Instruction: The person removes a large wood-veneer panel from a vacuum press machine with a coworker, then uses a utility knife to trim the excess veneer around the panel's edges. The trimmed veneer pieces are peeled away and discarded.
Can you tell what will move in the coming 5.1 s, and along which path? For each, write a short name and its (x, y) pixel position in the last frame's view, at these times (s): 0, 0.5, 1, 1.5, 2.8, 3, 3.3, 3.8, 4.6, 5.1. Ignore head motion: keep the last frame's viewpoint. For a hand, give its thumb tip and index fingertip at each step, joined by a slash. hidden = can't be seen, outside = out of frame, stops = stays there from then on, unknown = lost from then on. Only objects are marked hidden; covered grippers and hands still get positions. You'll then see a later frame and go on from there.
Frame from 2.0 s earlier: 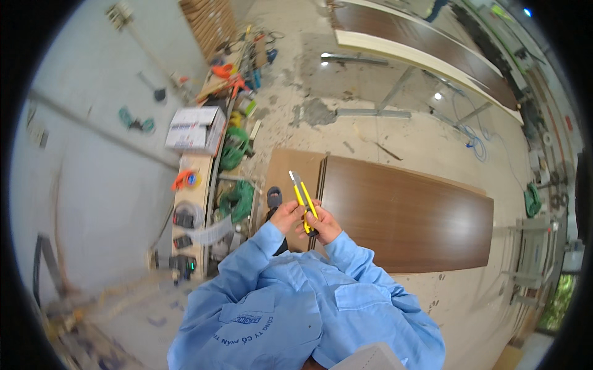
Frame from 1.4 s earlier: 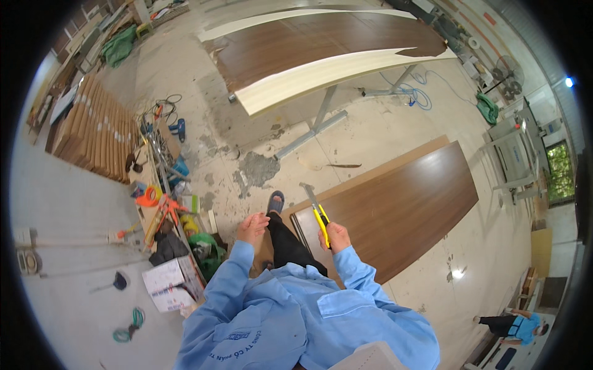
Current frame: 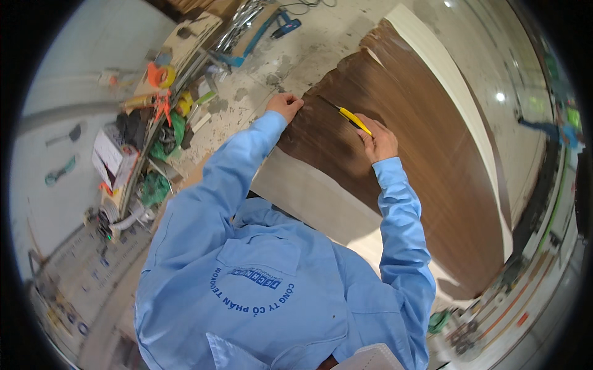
yellow utility knife: (352, 118) (350, 116) (340, 114) (352, 122) (418, 172) (426, 181) (438, 200) (445, 212) (400, 194) (399, 188)
left hand: (302, 102)/(299, 104) (301, 98)/(300, 98) (292, 97)/(290, 97) (287, 94)/(285, 95) (275, 88)/(273, 90) (273, 89)/(271, 92) (271, 89)/(264, 95) (263, 82)/(255, 89) (323, 103)/(306, 117) (324, 106)/(308, 117)
right hand: (360, 130)/(359, 115) (361, 127)/(358, 113) (351, 129)/(350, 118) (363, 138)/(361, 124) (425, 182)/(424, 170) (432, 192)/(432, 180) (444, 210)/(444, 199) (450, 221)/(450, 212) (392, 199)/(393, 199) (395, 189)/(392, 189)

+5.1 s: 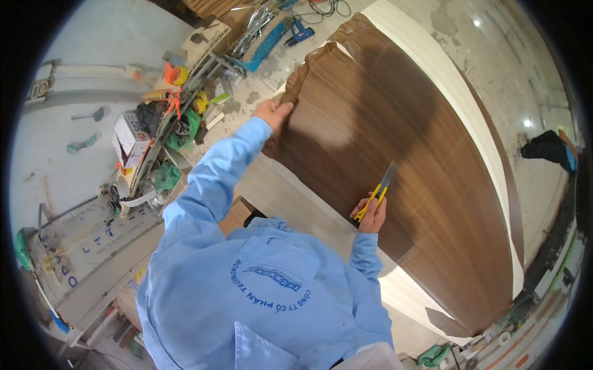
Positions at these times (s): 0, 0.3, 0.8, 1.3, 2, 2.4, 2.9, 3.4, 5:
yellow utility knife: (376, 195) (348, 135) (311, 104) (307, 98) (314, 104) (322, 113) (343, 127) (361, 146) (415, 169)
brown wood-grain veneer strip: (296, 143) (287, 137) (293, 138) (296, 135) (297, 136) (294, 137) (292, 136) (291, 138) (340, 181)
left hand: (292, 103)/(282, 114) (279, 98)/(267, 105) (283, 94)/(277, 99) (286, 89)/(284, 87) (288, 91)/(286, 88) (286, 91)/(284, 88) (288, 93)/(286, 90) (289, 93)/(284, 94) (329, 194)/(328, 195)
right hand: (370, 196)/(368, 196) (345, 147)/(351, 135) (319, 113)/(315, 94) (316, 107)/(311, 90) (325, 114)/(317, 96) (333, 124)/(325, 105) (351, 140)/(347, 122) (370, 160)/(365, 139) (406, 169)/(406, 165)

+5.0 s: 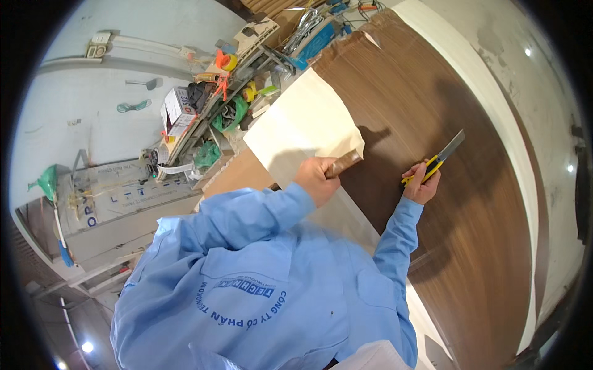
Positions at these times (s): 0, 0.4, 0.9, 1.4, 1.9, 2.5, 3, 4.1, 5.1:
yellow utility knife: (432, 166) (437, 151) (445, 160) (445, 160) (445, 160) (445, 160) (445, 160) (369, 65) (356, 59)
brown wood-grain veneer strip: (346, 160) (333, 129) (371, 123) (361, 148) outside (390, 329) hidden hidden hidden
left hand: (333, 172)/(332, 172) (324, 145)/(317, 146) (345, 126)/(348, 123) (335, 126)/(326, 104) (325, 112)/(319, 93) (344, 127)/(341, 108) (344, 147)/(347, 132) (335, 58)/(332, 57) (331, 55)/(330, 54)
right hand: (422, 164)/(424, 162) (430, 157)/(442, 154) (347, 129)/(360, 121) (383, 140)/(366, 135) outside/(447, 368) (397, 331)/(393, 330) (435, 331)/(439, 332) (376, 73)/(369, 56) (364, 62)/(356, 52)

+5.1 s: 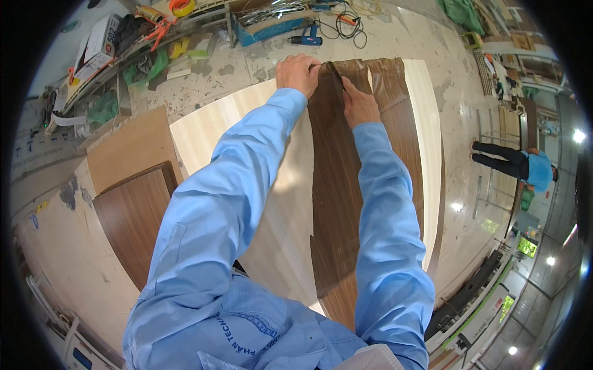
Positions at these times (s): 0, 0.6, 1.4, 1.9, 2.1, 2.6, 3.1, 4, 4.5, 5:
yellow utility knife: (342, 87) (356, 98) (354, 96) (337, 83) (337, 81) (336, 85) (337, 89) (343, 89) (337, 88) (338, 93)
left hand: (318, 67)/(317, 65) (317, 67)/(317, 66) (320, 67)/(318, 66) (318, 68)/(317, 68) (319, 68)/(318, 67) (323, 70)/(323, 69) (324, 75)/(327, 76) (326, 76)/(321, 76) (327, 78)/(326, 79) (324, 72)/(322, 73)
right hand: (346, 93)/(345, 78) (349, 96)/(353, 107) (355, 103)/(356, 78) (341, 86)/(338, 65) (340, 84)/(336, 64) (341, 87)/(336, 68) (342, 94)/(337, 72) (344, 97)/(345, 74) (340, 94)/(334, 72) (343, 101)/(339, 80)

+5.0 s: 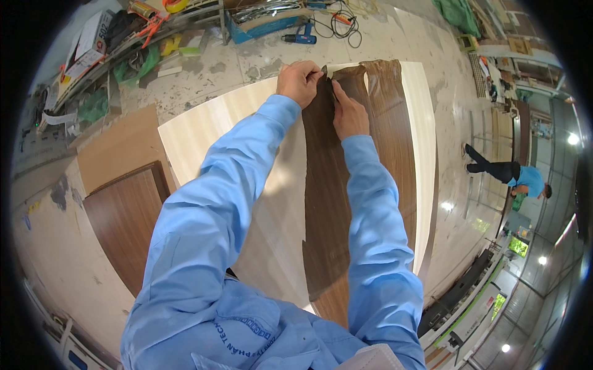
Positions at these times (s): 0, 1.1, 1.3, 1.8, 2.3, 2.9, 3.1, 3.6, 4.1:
yellow utility knife: (335, 96) (372, 262) (367, 263) (363, 260) (365, 258) (368, 252) (366, 245) (382, 262) (382, 262)
brown wood-grain veneer strip: (318, 109) (308, 108) (306, 97) (301, 94) (319, 148) (326, 323) (327, 343) (339, 289) (355, 266)
left hand: (319, 73)/(317, 74) (317, 70)/(317, 63) (311, 63)/(310, 62) (292, 76)/(298, 84) (307, 135)/(313, 145) (304, 337)/(299, 339) (299, 363)/(297, 358) (384, 349)/(387, 339) (290, 199)/(295, 181)
right hand: (337, 103)/(334, 81) (374, 257)/(379, 245) (376, 257)/(374, 252) (372, 257)/(370, 252) (371, 255)/(369, 250) (375, 244)/(373, 240) (370, 236)/(368, 235) (324, 259)/(345, 238) (364, 257)/(336, 268)

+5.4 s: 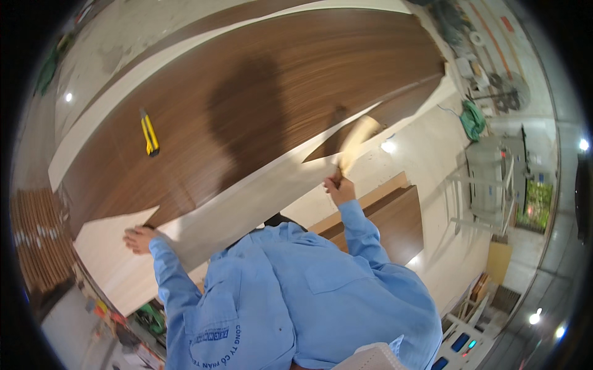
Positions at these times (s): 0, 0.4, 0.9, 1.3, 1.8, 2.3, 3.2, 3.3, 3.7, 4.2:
brown wood-grain veneer strip: (355, 145) (259, 183) (265, 205) hidden hidden hidden hidden hidden hidden hidden
brown wood-grain veneer strip: hidden hidden hidden (86, 201) (86, 201) (90, 214) (89, 222) (91, 220) (93, 213) (217, 152)
left hand: (134, 225)/(125, 230) (148, 227)/(134, 224) (163, 222)/(145, 219) (156, 248)/(145, 241) (102, 237)/(93, 245) (95, 236)/(91, 247) (97, 234)/(91, 246) (97, 234)/(91, 245) (96, 234)/(90, 245) (93, 237)/(88, 247)
right hand: (323, 181)/(325, 183) (291, 207)/(289, 198) (253, 182)/(248, 169) (153, 135)/(157, 116) (83, 226)/(75, 212) (66, 228)/(71, 223) (73, 229)/(71, 226) (73, 232)/(74, 227) (70, 227)/(79, 221) (154, 106)/(180, 120)

